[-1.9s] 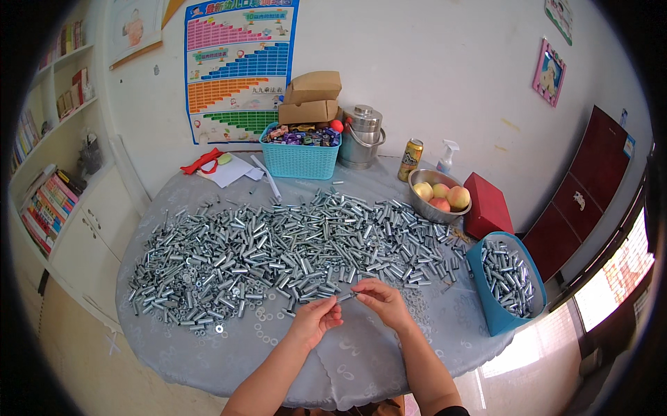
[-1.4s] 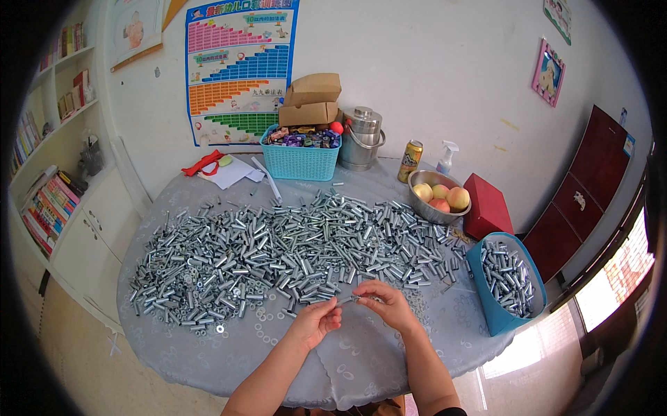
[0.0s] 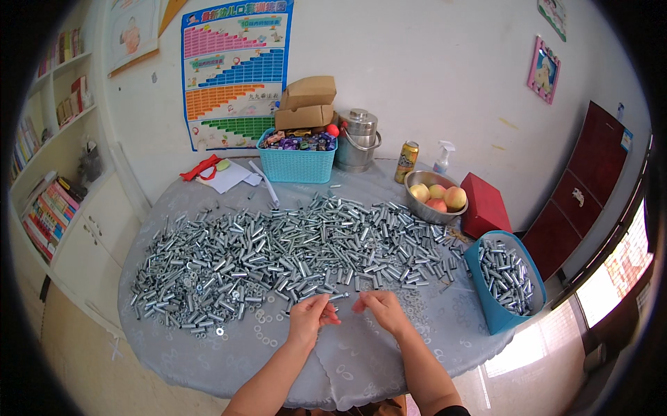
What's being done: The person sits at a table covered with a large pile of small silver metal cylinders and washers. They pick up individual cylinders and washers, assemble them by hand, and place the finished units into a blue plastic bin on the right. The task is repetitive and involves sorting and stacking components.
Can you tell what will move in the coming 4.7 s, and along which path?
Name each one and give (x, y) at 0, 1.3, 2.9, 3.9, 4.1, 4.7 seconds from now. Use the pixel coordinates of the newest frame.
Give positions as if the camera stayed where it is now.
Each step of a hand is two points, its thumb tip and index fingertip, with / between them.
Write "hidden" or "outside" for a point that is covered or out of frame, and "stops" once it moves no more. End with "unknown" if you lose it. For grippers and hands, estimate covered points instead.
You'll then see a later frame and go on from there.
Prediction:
silver expansion bolt with sleeve: (337, 297) (294, 281) (329, 296) (340, 305) stops
thin metal pin: hidden (440, 283) (359, 299) hidden hidden hidden
left hand: (325, 295)/(331, 304) (292, 281)/(297, 276) (326, 299)/(328, 293) (340, 308)/(340, 293) stops
right hand: (362, 302)/(354, 297) (445, 293)/(440, 289) (369, 300)/(370, 292) (387, 292)/(388, 288) (378, 304)/(384, 297) (373, 306)/(381, 301)

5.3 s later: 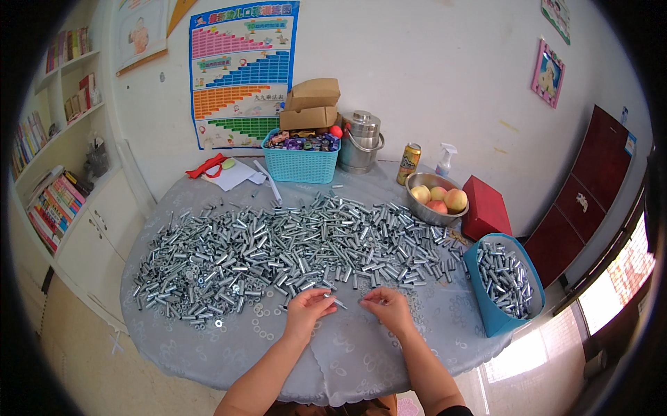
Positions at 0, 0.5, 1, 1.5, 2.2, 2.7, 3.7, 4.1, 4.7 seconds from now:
silver expansion bolt with sleeve: (338, 303) (341, 304) (343, 305) (343, 303) (321, 287) (312, 282) (340, 296) (342, 300) (331, 292)
small silver nut: hidden hidden hidden hidden hidden (348, 266) (351, 294) (351, 300) (339, 290)
left hand: (330, 299)/(330, 292) (330, 300)/(330, 298) (331, 302)/(333, 300) (331, 301)/(334, 302) (312, 286)/(316, 284) (303, 281)/(308, 280) (328, 295)/(331, 298) (328, 296)/(331, 300) (321, 291)/(322, 294)
right hand: (364, 305)/(369, 302) (356, 310)/(357, 304) (356, 309)/(357, 305) (357, 309)/(356, 300) (361, 297)/(358, 290) (351, 271)/(350, 268) (352, 299)/(353, 290) (353, 298)/(354, 301) (360, 288)/(351, 296)

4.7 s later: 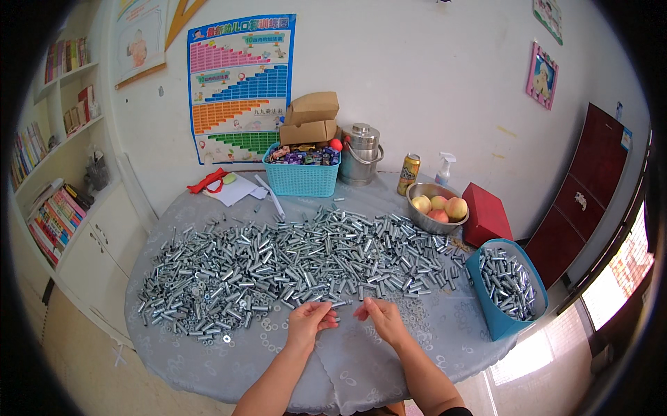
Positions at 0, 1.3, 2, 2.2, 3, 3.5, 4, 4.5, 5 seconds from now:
silver expansion bolt with sleeve: (337, 305) (517, 296) hidden hidden hidden hidden hidden hidden hidden
left hand: (328, 304)/(329, 307) (323, 301)/(328, 302) (352, 303)/(355, 301) (410, 299)/(409, 294) (489, 313)/(488, 293) (487, 315)/(484, 294) (481, 318)/(482, 291) (475, 323)/(482, 293) (471, 324)/(476, 296)
right hand: (365, 300)/(356, 308) (523, 283)/(528, 276) (515, 276)/(516, 271) (521, 278)/(522, 271) (503, 272)/(507, 258) (497, 255)/(502, 249) (506, 272)/(510, 262) (479, 270)/(477, 260) (518, 281)/(522, 274)

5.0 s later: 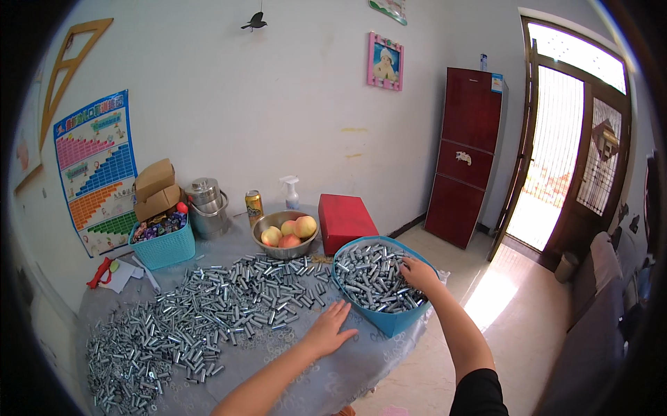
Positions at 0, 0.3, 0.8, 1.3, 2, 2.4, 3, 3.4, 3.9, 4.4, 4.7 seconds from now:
silver threaded bolt: hidden hidden hidden hidden (199, 321) (200, 342) (227, 353) (226, 352) (217, 346) stops
silver metal sleeve: hidden hidden hidden (263, 326) (242, 329) (238, 343) (232, 351) (229, 349) (220, 344) stops
left hand: (355, 332)/(349, 305) (309, 340)/(301, 317) (199, 357)/(196, 348) (164, 374)/(161, 368) (202, 325)/(198, 322) (199, 341)/(197, 338) (219, 354)/(221, 352) (219, 355)/(221, 350) (210, 352)/(212, 348) stops
right hand: (400, 269)/(403, 260) (400, 280)/(404, 263) (324, 317)/(320, 309) (265, 329)/(264, 323) (245, 336)/(245, 328) (242, 347)/(239, 339) (239, 354)/(232, 347) (239, 346)/(235, 338) (266, 340)/(266, 335) (262, 342)/(260, 334) (261, 344)/(260, 336)

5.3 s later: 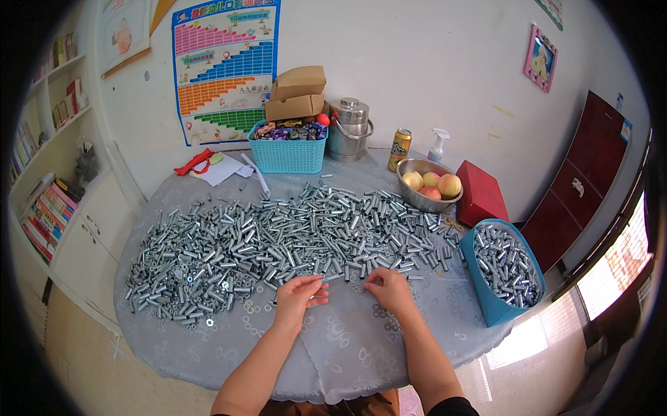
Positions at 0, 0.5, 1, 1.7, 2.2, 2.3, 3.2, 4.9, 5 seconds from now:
silver threaded bolt: (328, 278) (338, 287) (338, 286) (326, 278) (339, 289) (337, 289) (339, 286) (319, 273) (320, 273)
silver metal sleeve: (333, 277) (341, 286) (341, 284) (330, 275) (342, 288) (340, 287) (341, 285) (324, 270) (324, 270)
flat silver washer: (365, 284) (352, 284) (348, 281) hidden hidden hidden hidden hidden hidden
small spring washer: hidden hidden hidden (366, 301) (354, 285) (352, 285) (349, 281) hidden hidden
left hand: (319, 282)/(321, 278) (326, 288)/(330, 285) (326, 288)/(331, 287) (317, 281)/(321, 280) (327, 289)/(332, 289) (326, 289)/(331, 289) (326, 289)/(331, 290) (309, 277)/(314, 275) (309, 277)/(314, 275)
right hand: (365, 286)/(371, 280) (358, 282)/(357, 279) (353, 285)/(349, 278) (368, 305)/(371, 299) (359, 285)/(358, 281) (356, 284)/(355, 281) (354, 282)/(351, 278) (347, 245)/(354, 233) (348, 247)/(354, 235)

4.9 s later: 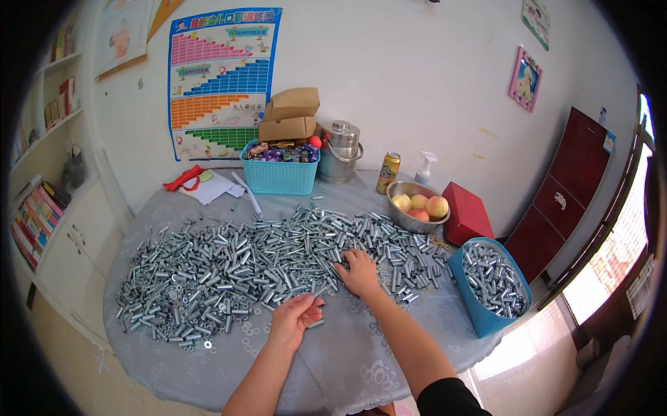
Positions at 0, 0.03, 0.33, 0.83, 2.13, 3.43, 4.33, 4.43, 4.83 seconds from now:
right hand: (340, 266)/(347, 254) (342, 268)/(347, 256) (354, 288)/(353, 279) (340, 265)/(341, 254) (343, 294)/(339, 279) (368, 327)/(366, 314) (374, 293)/(376, 286) (384, 285)/(386, 278) (358, 306)/(360, 300)

